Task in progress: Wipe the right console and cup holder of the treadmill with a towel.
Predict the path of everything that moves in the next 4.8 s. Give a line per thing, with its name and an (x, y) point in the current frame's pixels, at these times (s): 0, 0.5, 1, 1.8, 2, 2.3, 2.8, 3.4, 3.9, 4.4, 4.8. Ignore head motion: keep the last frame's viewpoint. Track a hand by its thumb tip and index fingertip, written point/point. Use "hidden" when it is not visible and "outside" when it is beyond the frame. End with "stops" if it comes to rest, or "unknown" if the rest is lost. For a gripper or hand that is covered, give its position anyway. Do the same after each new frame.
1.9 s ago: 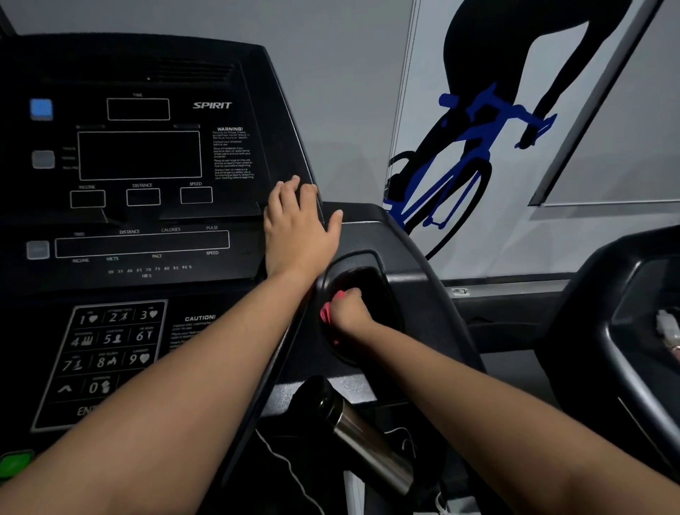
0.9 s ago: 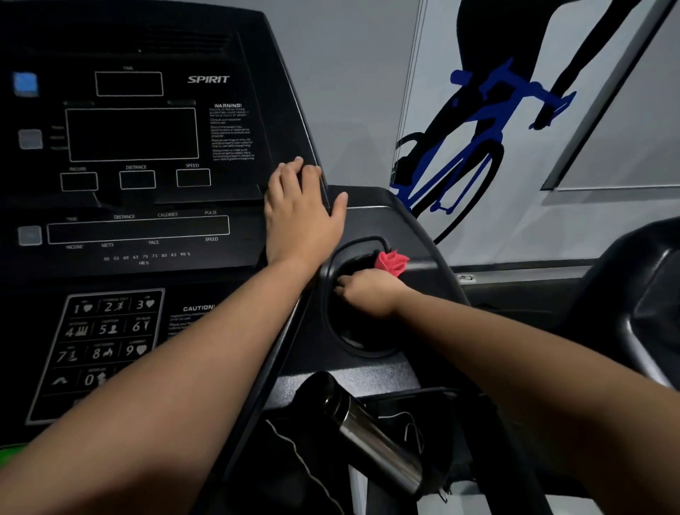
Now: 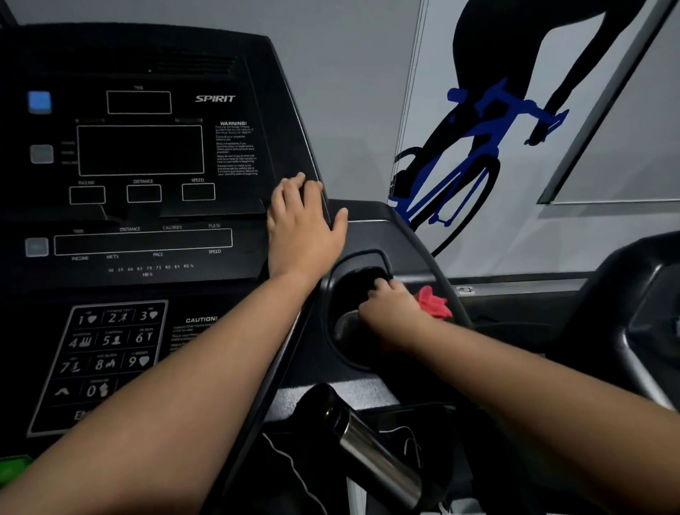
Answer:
pink towel: (430, 303) (402, 322) (341, 326) (405, 319) (391, 318) (399, 322) (337, 339) (403, 310) (392, 317) (326, 325) (348, 345)
right hand: (368, 321)/(369, 311) (348, 323)/(346, 322) (344, 319)/(346, 318) (351, 335)/(352, 343) (353, 321)/(354, 315) (353, 327)/(356, 324) (336, 319)/(341, 321) (355, 336)/(355, 329) (348, 322)/(347, 318) (336, 295)/(332, 303) (351, 360)/(357, 355)

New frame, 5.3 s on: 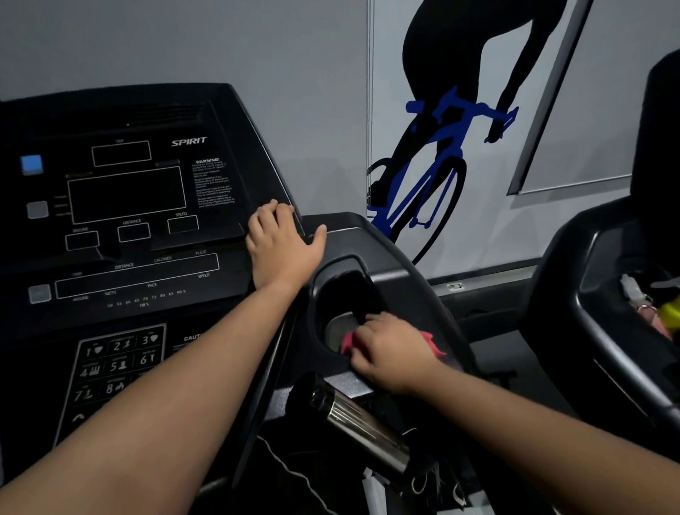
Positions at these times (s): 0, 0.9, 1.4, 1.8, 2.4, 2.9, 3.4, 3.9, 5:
pink towel: (389, 342) (379, 310) (329, 327) (379, 312) (377, 356) (292, 397) (282, 402) (353, 433) (349, 409)
left hand: (320, 226)/(288, 209) (319, 225)/(289, 209) (317, 225)/(287, 210) (314, 225)/(288, 210) (317, 226)/(290, 208) (296, 265)/(302, 252) (286, 273)/(299, 267) (287, 273)/(302, 269) (289, 275)/(303, 272)
right hand: (351, 347)/(361, 344) (336, 312)/(337, 312) (324, 334)/(326, 331) (392, 336)/(386, 318) (368, 340)/(363, 338) (295, 447)/(274, 411) (273, 420)/(279, 397) (337, 376)/(321, 404) (361, 442)/(348, 402)

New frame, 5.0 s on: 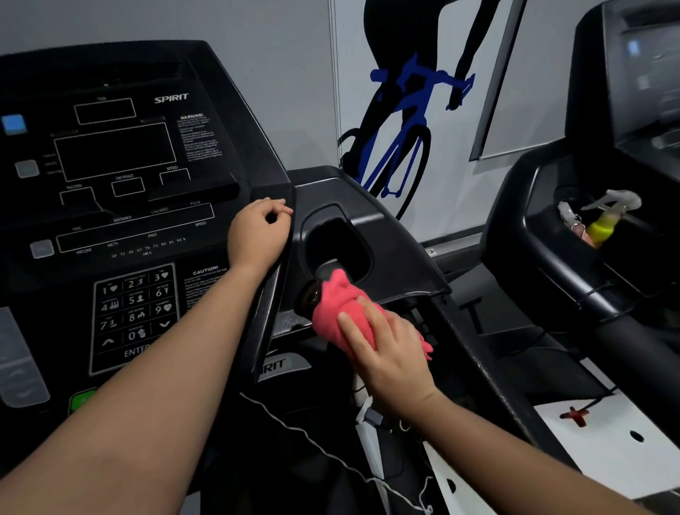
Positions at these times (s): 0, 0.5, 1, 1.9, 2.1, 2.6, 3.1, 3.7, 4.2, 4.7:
pink towel: (344, 311) (335, 313) (287, 298) (340, 325) (330, 312) (351, 318) (347, 318) (352, 322) (330, 318) (365, 315)
left hand: (280, 214)/(293, 212) (281, 215)/(293, 212) (281, 223)/(297, 217) (324, 234)/(349, 240) (325, 233)/(352, 242) (327, 240)/(354, 256) (327, 237)/(357, 257) (321, 236)/(351, 255) (314, 226)/(336, 240) (321, 238)/(336, 249)
right hand: (356, 339)/(344, 301) (315, 333)/(317, 291) (268, 278)/(295, 294) (317, 305)/(322, 323) (309, 329)/(314, 319) (353, 348)/(361, 304) (333, 350)/(336, 331) (348, 357)/(350, 317) (306, 263)/(294, 270) (351, 309)/(357, 316)

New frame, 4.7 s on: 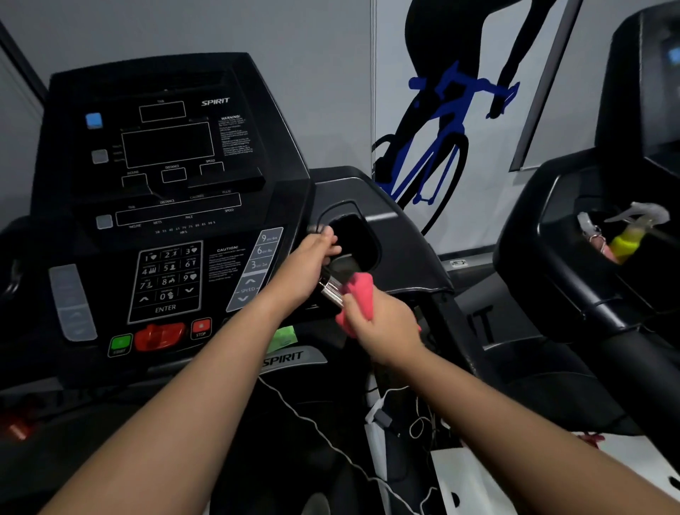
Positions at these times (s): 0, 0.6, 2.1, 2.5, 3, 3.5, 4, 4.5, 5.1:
pink towel: (359, 298) (341, 283) (393, 311) (394, 320) (395, 331) (403, 320) (399, 326) (393, 331) (385, 342)
left hand: (326, 226)/(340, 238) (337, 227)/(344, 245) (343, 248)/(356, 252) (348, 249)/(355, 253) (351, 259)/(356, 267) (346, 255)/(354, 263) (341, 251)/(352, 255) stops
right hand: (345, 290)/(354, 300) (316, 303)/(337, 293) (389, 302)/(383, 320) (390, 316)/(381, 323) (387, 317)/(405, 319) (409, 304)/(385, 312) (394, 325)/(397, 308) (377, 303)/(379, 307) (367, 302)/(366, 330)

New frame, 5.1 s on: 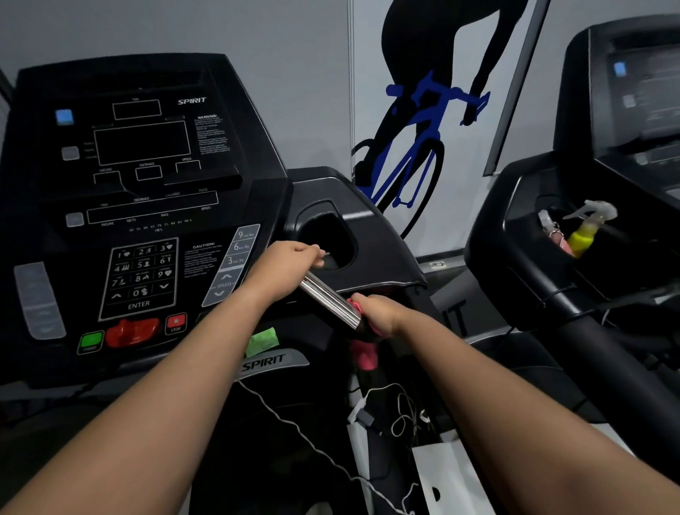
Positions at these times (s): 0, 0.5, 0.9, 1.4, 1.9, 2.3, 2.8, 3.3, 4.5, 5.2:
pink towel: (361, 336) (349, 314) (372, 322) (393, 315) (375, 308) (335, 287) (345, 323) (329, 295) (284, 295) (377, 281)
left hand: (316, 243)/(329, 254) (316, 241)/(329, 255) (313, 246)/(325, 255) (308, 252)/(322, 254) (303, 250)/(321, 252) (306, 249)/(322, 258) (303, 251)/(320, 259) (309, 240)/(324, 249) (238, 240)/(254, 236) (297, 248)/(306, 261)
right hand: (344, 297)/(344, 324) (350, 283)/(342, 308) (376, 311)/(384, 312) (382, 318)/(375, 310) (367, 312)/(354, 298) (313, 269)/(317, 272) (350, 287)/(341, 312) (353, 262)/(340, 273) (274, 251)/(272, 272) (372, 254)/(378, 271)

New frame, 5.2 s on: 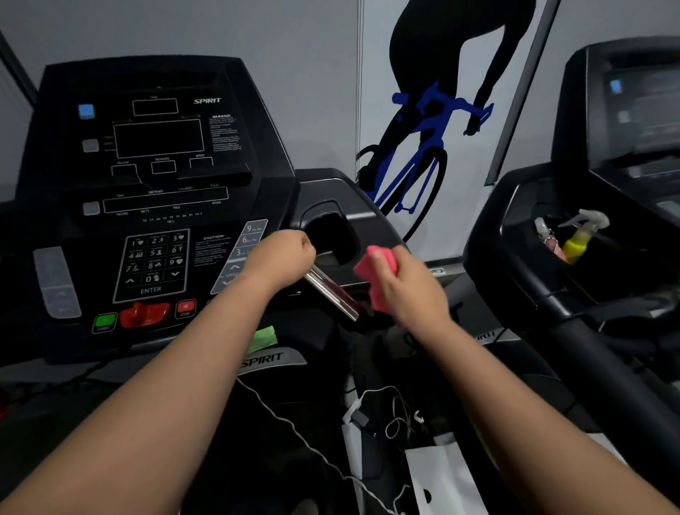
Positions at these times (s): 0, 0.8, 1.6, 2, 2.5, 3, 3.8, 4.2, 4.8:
pink towel: (377, 276) (419, 310) (415, 296) (412, 292) (419, 298) (414, 291) (425, 299) (431, 297) (411, 292)
left hand: (302, 242)/(310, 255) (312, 247)/(311, 265) (312, 251)/(304, 265) stops
right hand: (373, 250)/(378, 267) (386, 299)/(430, 285) (393, 284)/(429, 274) (392, 304)/(429, 268) (401, 281)/(398, 285) (409, 277)/(427, 287) (413, 276)/(404, 305) (417, 286)/(410, 299) (412, 294)/(418, 261)

